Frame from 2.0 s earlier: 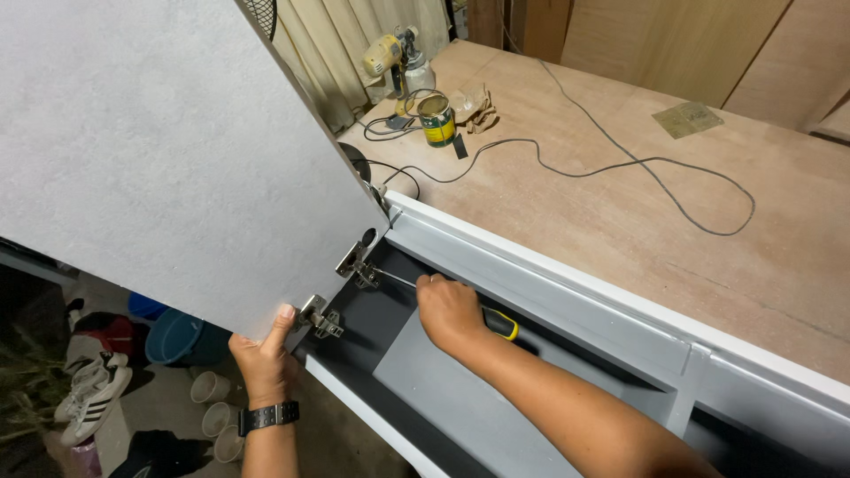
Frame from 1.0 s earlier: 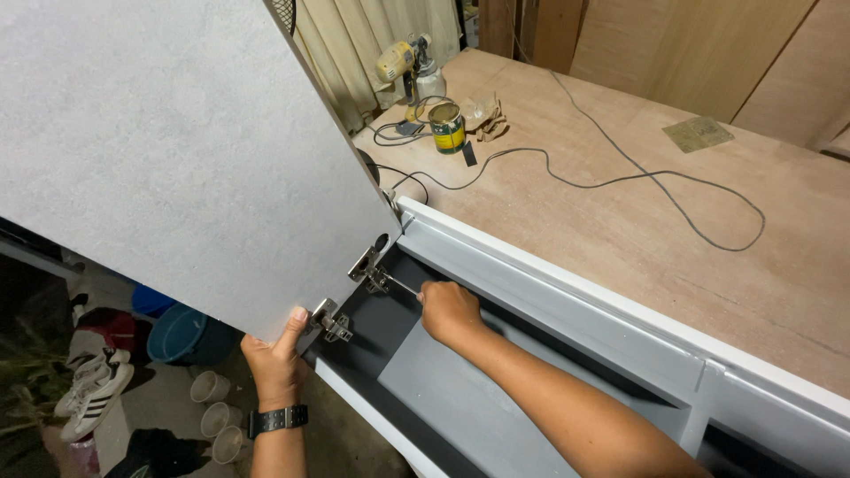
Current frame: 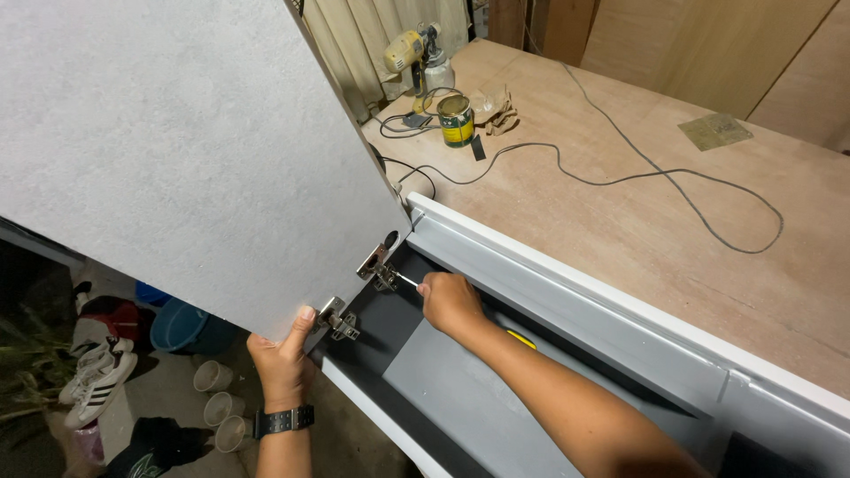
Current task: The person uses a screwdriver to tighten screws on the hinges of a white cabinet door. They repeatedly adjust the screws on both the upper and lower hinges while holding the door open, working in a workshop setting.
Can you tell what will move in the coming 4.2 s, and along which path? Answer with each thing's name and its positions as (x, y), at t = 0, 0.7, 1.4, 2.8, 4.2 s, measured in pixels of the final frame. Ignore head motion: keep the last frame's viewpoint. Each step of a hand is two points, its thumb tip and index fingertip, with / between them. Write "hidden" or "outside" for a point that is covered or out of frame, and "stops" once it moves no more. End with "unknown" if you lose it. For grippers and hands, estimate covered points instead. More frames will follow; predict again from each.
black and yellow screwdriver: (452, 304) (426, 300) (415, 286) (434, 293) (473, 315)
white cabinet door with metal hinges: (186, 138) (194, 136) (204, 144) (192, 132) (188, 124)
left hand: (311, 309)/(297, 306) (311, 309)/(297, 305) (310, 310)/(298, 307) (309, 318)/(289, 337) (479, 306)/(472, 311)
right hand: (424, 287)/(429, 300) (420, 299)/(424, 292) (415, 282)/(415, 293) (408, 276)/(416, 292) (512, 363)/(507, 325)

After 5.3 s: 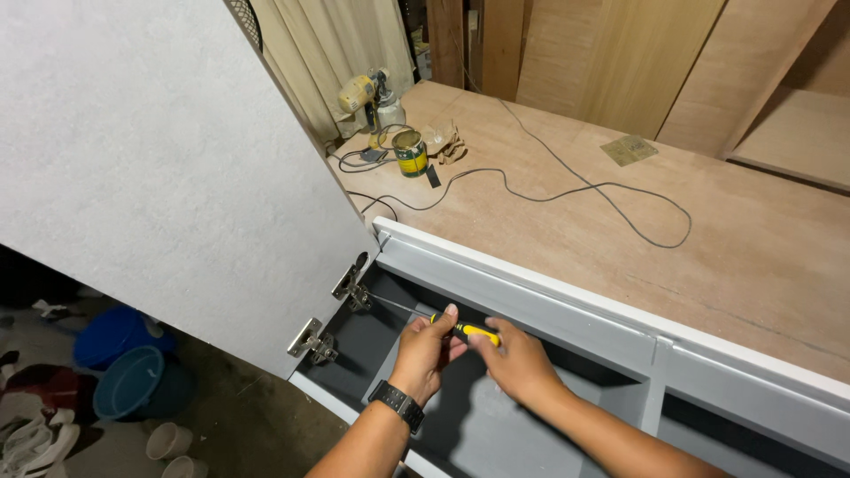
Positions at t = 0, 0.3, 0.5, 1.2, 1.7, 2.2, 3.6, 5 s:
white cabinet door with metal hinges: (159, 157) (159, 157) (159, 157) (159, 157) (159, 157) (159, 157) (159, 157) (165, 175)
left hand: (454, 305)/(435, 327) (450, 323)/(447, 311) (448, 322)/(445, 311) (443, 317)/(438, 317) (441, 314)/(438, 313) (433, 314)/(433, 312) (239, 327)/(182, 335) (294, 354)/(287, 349)
right hand: (475, 336)/(483, 324) (491, 303)/(473, 345) (478, 348)/(475, 320) (472, 325)/(473, 338) (467, 363)/(462, 330) (455, 356)/(450, 323) (450, 347)/(437, 320) (445, 328)/(440, 324)

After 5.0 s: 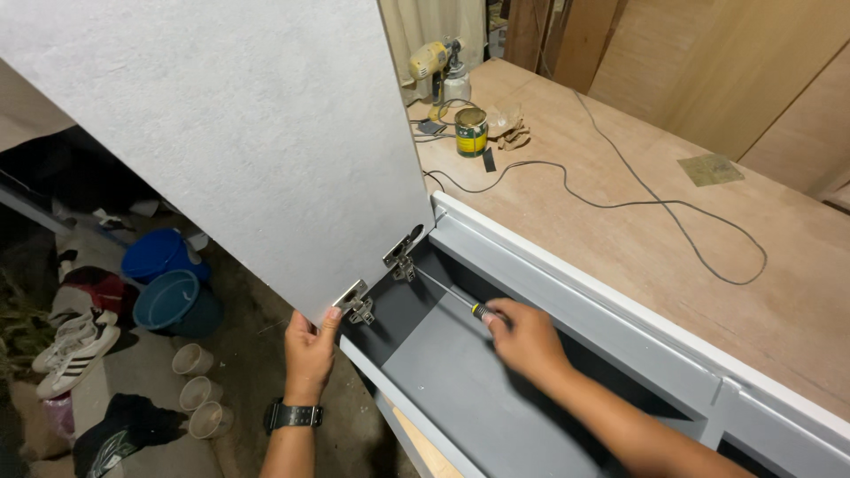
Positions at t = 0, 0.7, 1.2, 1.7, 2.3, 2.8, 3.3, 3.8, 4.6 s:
white cabinet door with metal hinges: (248, 109) (233, 97) (235, 90) (250, 106) (264, 120) (262, 125) (263, 127) (257, 123) (280, 104)
right hand: (489, 317)/(484, 312) (484, 322)/(482, 306) (484, 318)/(482, 300) (482, 314)/(475, 312) (479, 318)/(469, 321) (474, 332)/(479, 298) (475, 325)/(478, 312) (474, 327)/(475, 311) (478, 327)/(473, 303)

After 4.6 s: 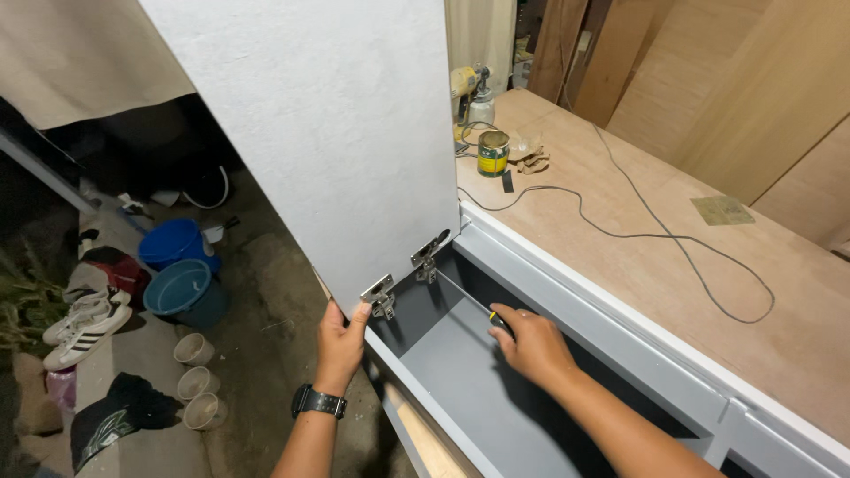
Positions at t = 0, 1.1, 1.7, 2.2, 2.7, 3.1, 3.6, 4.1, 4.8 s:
black and yellow screwdriver: (493, 316) (455, 357) (460, 356) (457, 358) (456, 359) (450, 354) (455, 357) (545, 413) outside
white cabinet door with metal hinges: (336, 105) (324, 108) stops
left hand: (367, 303)/(358, 296) (365, 306)/(361, 294) (365, 307)/(360, 299) (366, 307)/(361, 299) (367, 308)/(361, 297) (310, 310)/(338, 335) (322, 306)/(354, 302) (495, 443)/(500, 428) outside
right hand: (496, 331)/(492, 308) (461, 369)/(451, 354) (462, 366)/(454, 351) (462, 368)/(451, 354) (459, 371)/(451, 353) (457, 374)/(447, 350) (452, 363)/(444, 345) (546, 424)/(538, 406) outside

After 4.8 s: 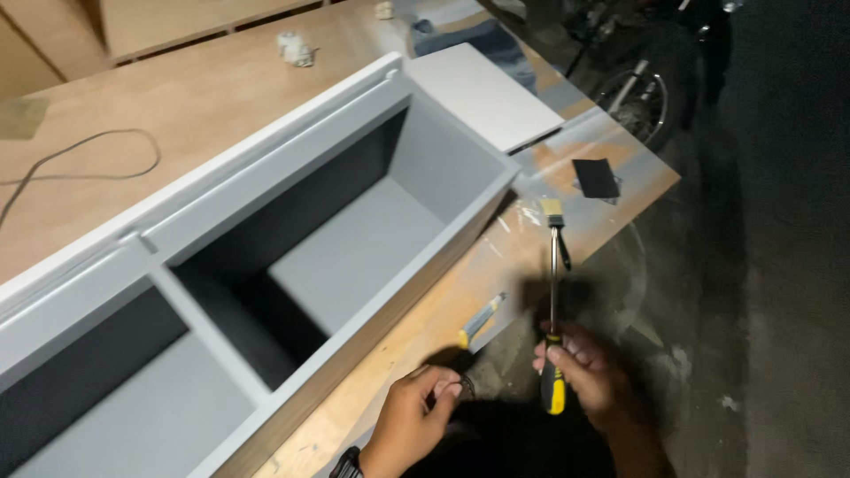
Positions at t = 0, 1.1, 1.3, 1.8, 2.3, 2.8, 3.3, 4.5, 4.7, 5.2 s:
black and yellow screwdriver: (554, 339) (522, 290) (513, 304) (468, 341) (458, 345) (393, 413) outside outside outside outside
left hand: (456, 386)/(459, 386) (452, 334)/(452, 332) (397, 362)/(384, 357) (390, 377)/(391, 372) (387, 359)/(390, 373) outside outside outside outside outside
right hand: (552, 350)/(545, 328) (514, 292)/(522, 298) (514, 314)/(518, 321) (474, 345)/(468, 351) (460, 352)/(457, 358) (408, 428)/(359, 410) outside outside outside outside

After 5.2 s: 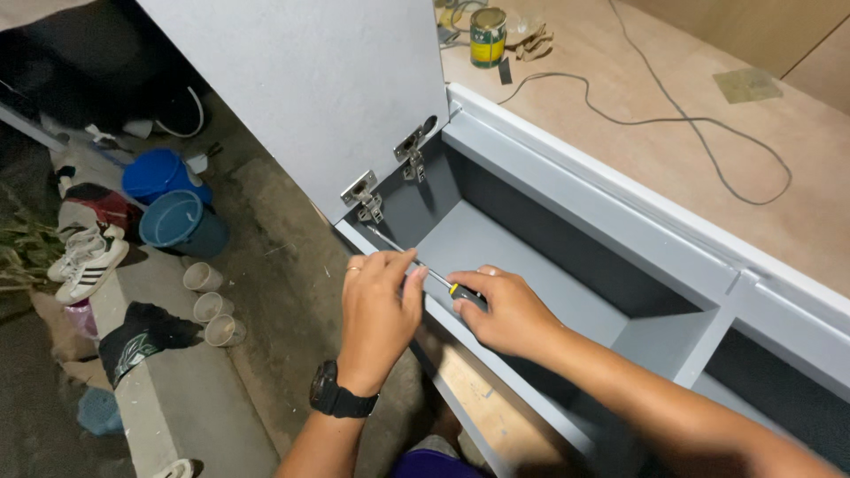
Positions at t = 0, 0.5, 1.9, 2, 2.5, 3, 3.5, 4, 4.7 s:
black and yellow screwdriver: (454, 288) (437, 280) (431, 273) (431, 272) (431, 272) (432, 273) (435, 276) stops
left hand: (423, 270)/(419, 253) (431, 272)/(416, 253) (436, 273)/(421, 256) (436, 272)/(421, 255) (436, 272)/(421, 255) (436, 270)/(423, 255) (387, 239)/(374, 229) (379, 243)/(379, 220) (384, 245)/(378, 222)
right hand: (458, 303)/(447, 279) (439, 296)/(434, 271) (443, 289)/(432, 273) (443, 289)/(432, 274) (443, 286)/(429, 272) (443, 288)/(431, 272) (439, 287)/(431, 267) (438, 290)/(431, 270) (442, 295)/(434, 274)

